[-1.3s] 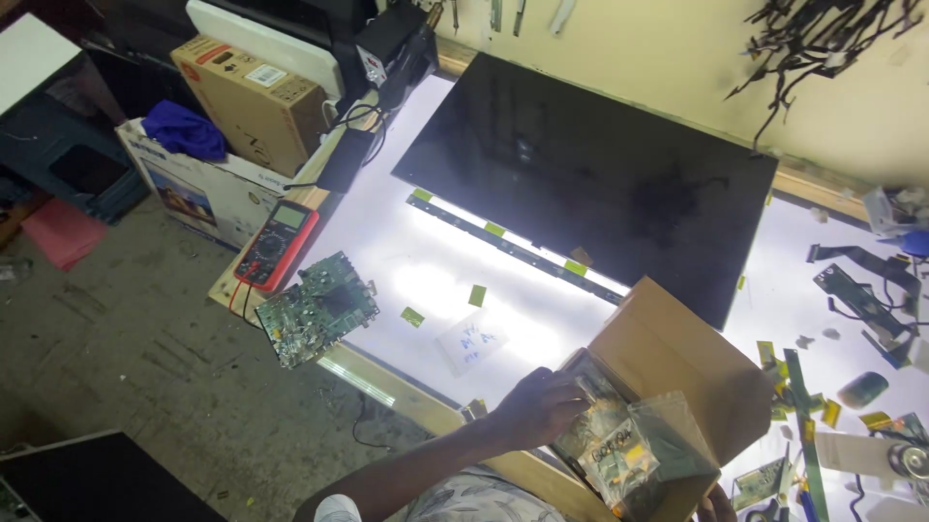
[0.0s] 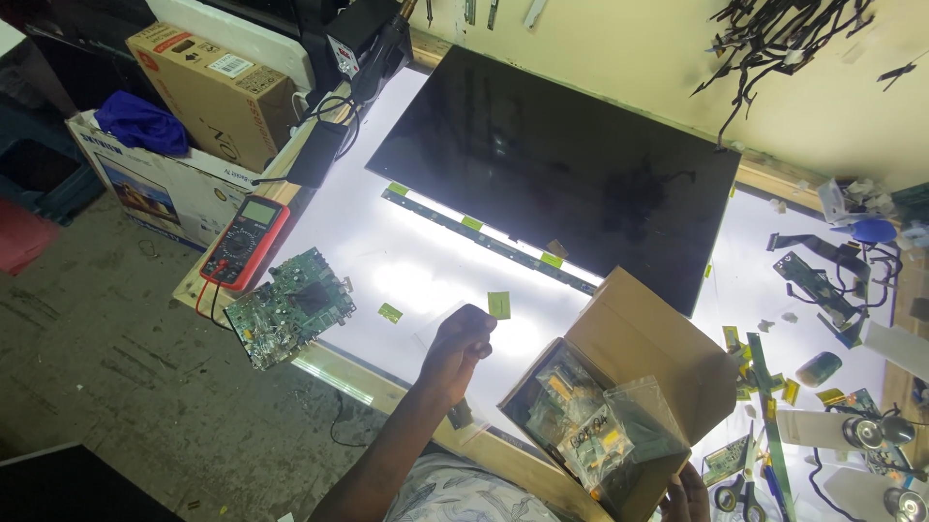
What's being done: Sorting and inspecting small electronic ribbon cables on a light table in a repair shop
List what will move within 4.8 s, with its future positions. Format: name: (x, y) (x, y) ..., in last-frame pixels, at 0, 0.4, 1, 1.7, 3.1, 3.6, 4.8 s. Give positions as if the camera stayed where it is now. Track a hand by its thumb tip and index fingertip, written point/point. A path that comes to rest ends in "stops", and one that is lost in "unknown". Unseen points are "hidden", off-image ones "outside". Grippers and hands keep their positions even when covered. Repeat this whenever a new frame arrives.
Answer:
yellow-green ribbon cable piece: (499, 304) (518, 325) (522, 334) hidden hidden hidden hidden
yellow-green ribbon cable piece: (390, 312) (390, 312) (390, 312) (390, 312) (407, 314) (456, 333) hidden
left hand: (491, 322)/(485, 324) (510, 342)/(499, 345) (515, 351)/(500, 356) (527, 397)/(531, 382) (411, 322)/(397, 321) (459, 345)/(429, 352) (476, 441)/(462, 411)

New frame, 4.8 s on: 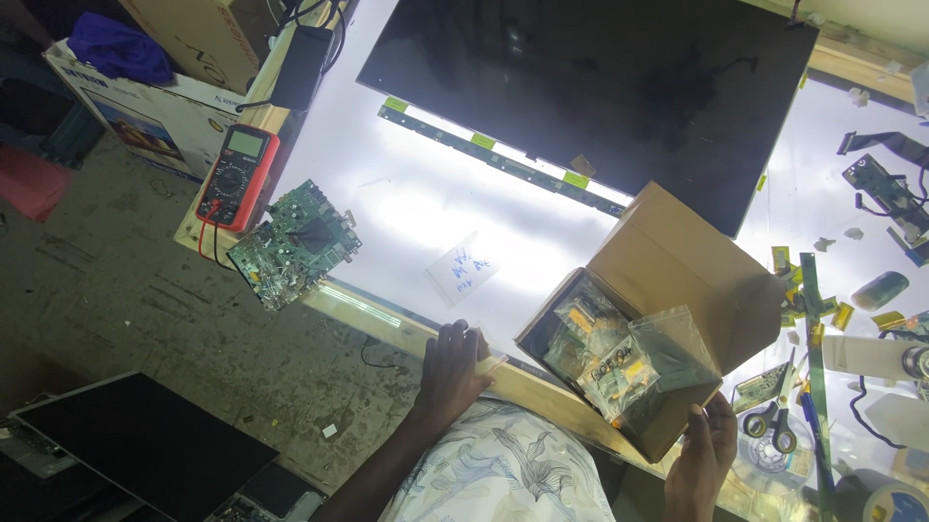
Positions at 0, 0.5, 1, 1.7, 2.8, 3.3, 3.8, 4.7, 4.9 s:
brown cardboard box: (646, 322) (653, 327) (653, 324) (649, 326) (655, 333) (666, 364) (618, 391) (597, 397) (591, 397)
small clear packet with dark parts: (480, 349) (533, 338) hidden hidden hidden hidden hidden hidden hidden
clear bag with blue writing: (463, 270) (463, 270) (463, 270) (463, 270) (605, 386) hidden hidden hidden hidden
bunch of plastic bags of ribbon cables: (620, 361) (620, 361) (595, 357) (636, 390) (636, 390) (636, 390) hidden hidden hidden
left hand: (492, 377)/(476, 350) (522, 343)/(527, 328) (565, 398)/(567, 338) (463, 284)/(458, 264) (599, 366)/(612, 340) (583, 320)/(577, 266) (541, 338)/(556, 301) (528, 394)/(542, 317) (516, 381)/(532, 327)
right hand: (694, 409)/(709, 391) (691, 411)/(721, 395) (596, 385)/(614, 351) (668, 400)/(677, 379) (748, 364)/(741, 340) (700, 422)/(736, 399) (639, 458)/(726, 421) (610, 505)/(667, 453) (614, 506)/(642, 466)

